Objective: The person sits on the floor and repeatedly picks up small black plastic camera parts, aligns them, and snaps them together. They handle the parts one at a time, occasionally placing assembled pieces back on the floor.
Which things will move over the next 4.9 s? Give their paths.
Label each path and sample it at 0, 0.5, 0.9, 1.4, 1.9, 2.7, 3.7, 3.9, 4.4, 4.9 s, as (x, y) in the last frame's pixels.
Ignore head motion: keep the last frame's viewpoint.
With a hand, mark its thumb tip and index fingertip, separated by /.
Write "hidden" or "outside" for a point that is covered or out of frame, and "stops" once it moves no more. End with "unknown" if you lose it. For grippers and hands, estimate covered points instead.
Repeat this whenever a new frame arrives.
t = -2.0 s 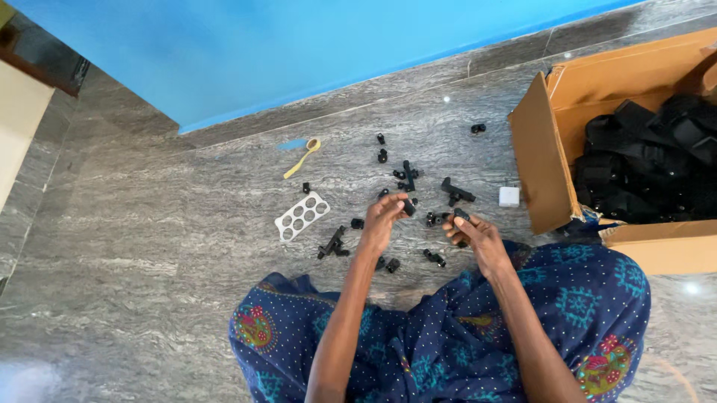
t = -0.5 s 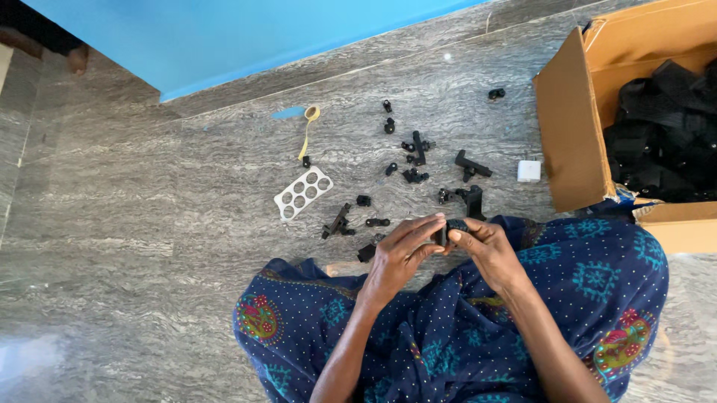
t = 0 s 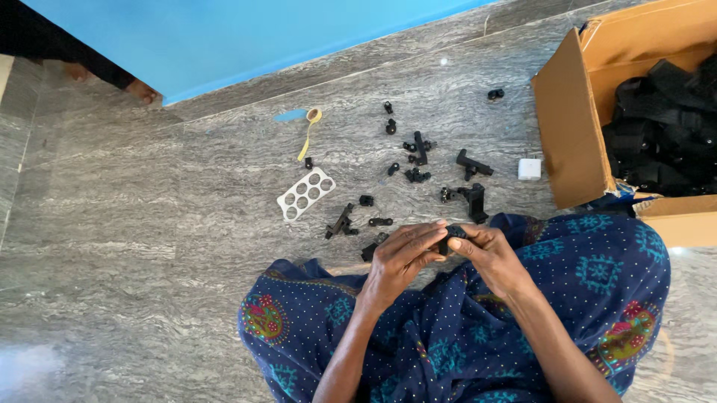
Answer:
black plastic mount piece: (444, 243) (440, 247) (436, 258) (436, 258) (436, 256) (441, 255) (429, 255) (424, 242) (424, 238) (429, 246)
black plastic ridged connector: (456, 233) (452, 241) (450, 250) (449, 255) (448, 254) (454, 257) (444, 255) (438, 242) (436, 239) (442, 247)
left hand: (441, 259)/(443, 230) (443, 268)/(446, 228) (441, 268)/(450, 235) (447, 269)/(449, 238) (445, 267)/(449, 240) (454, 282)/(449, 239) (444, 267)/(441, 242) (437, 253)/(433, 234) (433, 251)/(429, 226) (433, 251)/(436, 236)
right hand: (453, 243)/(442, 236) (447, 253)/(435, 245) (443, 260)/(432, 255) (455, 250)/(437, 256) (443, 266)/(432, 258) (443, 270)/(438, 253) (440, 271)/(435, 251) (435, 256)/(431, 245) (437, 253)/(433, 244) (440, 258)/(439, 243)

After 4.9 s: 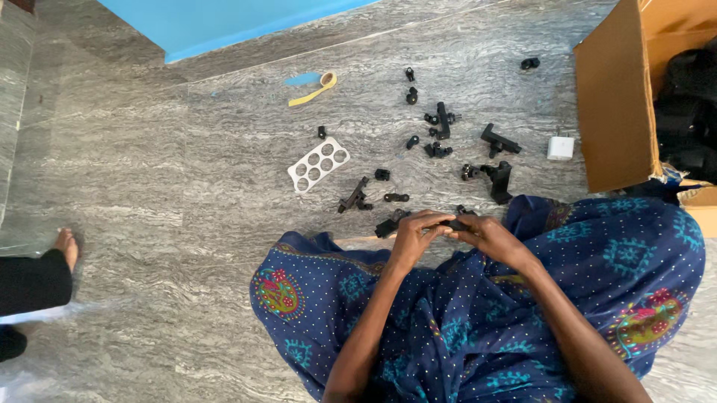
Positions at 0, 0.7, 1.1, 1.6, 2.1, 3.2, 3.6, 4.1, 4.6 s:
black plastic mount piece: (445, 225) (442, 214) (447, 211) (433, 210) stops
black plastic ridged connector: (456, 225) (451, 213) (456, 210) (442, 205) (439, 211) stops
small black plastic adapter: (465, 212) hidden hidden hidden hidden (459, 196) (462, 196) (466, 195) (469, 195)
left hand: (448, 230)/(452, 215) (442, 220)/(437, 206) (447, 219)/(443, 206) (441, 212)/(437, 202) (436, 216)/(433, 207) (439, 222)/(437, 204) (429, 219)/(432, 199) (433, 216)/(435, 202) (434, 217)/(437, 204)
right hand: (454, 237)/(453, 221) (452, 223)/(452, 204) (455, 217)/(455, 205) (444, 211)/(441, 200) (445, 219)/(436, 208) (453, 216)/(454, 198) (446, 221)/(444, 200) (442, 217)/(438, 207) (443, 219)/(441, 207)

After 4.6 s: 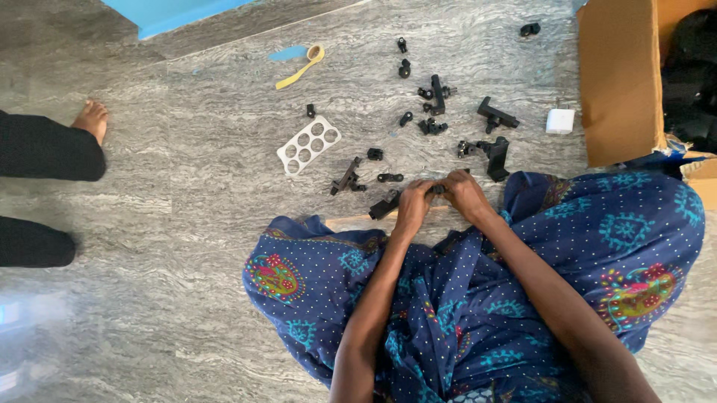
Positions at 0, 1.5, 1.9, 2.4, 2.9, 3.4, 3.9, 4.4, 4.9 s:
left hand: (433, 195)/(436, 181) (438, 196)/(437, 179) (441, 197)/(439, 182) (436, 198)/(438, 177) (431, 195)/(436, 169) (435, 198)/(435, 182) (442, 204)/(442, 183) (454, 215)/(452, 172) (451, 208)/(452, 179)

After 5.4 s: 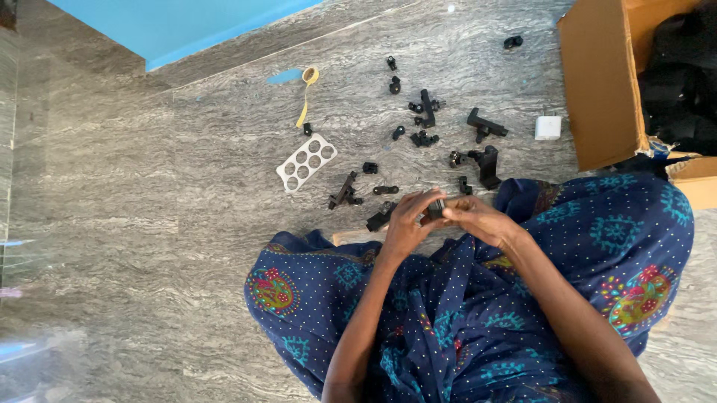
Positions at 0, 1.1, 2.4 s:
left hand: (444, 223)/(442, 193) (447, 223)/(448, 196) (524, 231)/(520, 210)
right hand: (445, 210)/(435, 214) (441, 212)/(429, 212) (455, 189)/(454, 172)

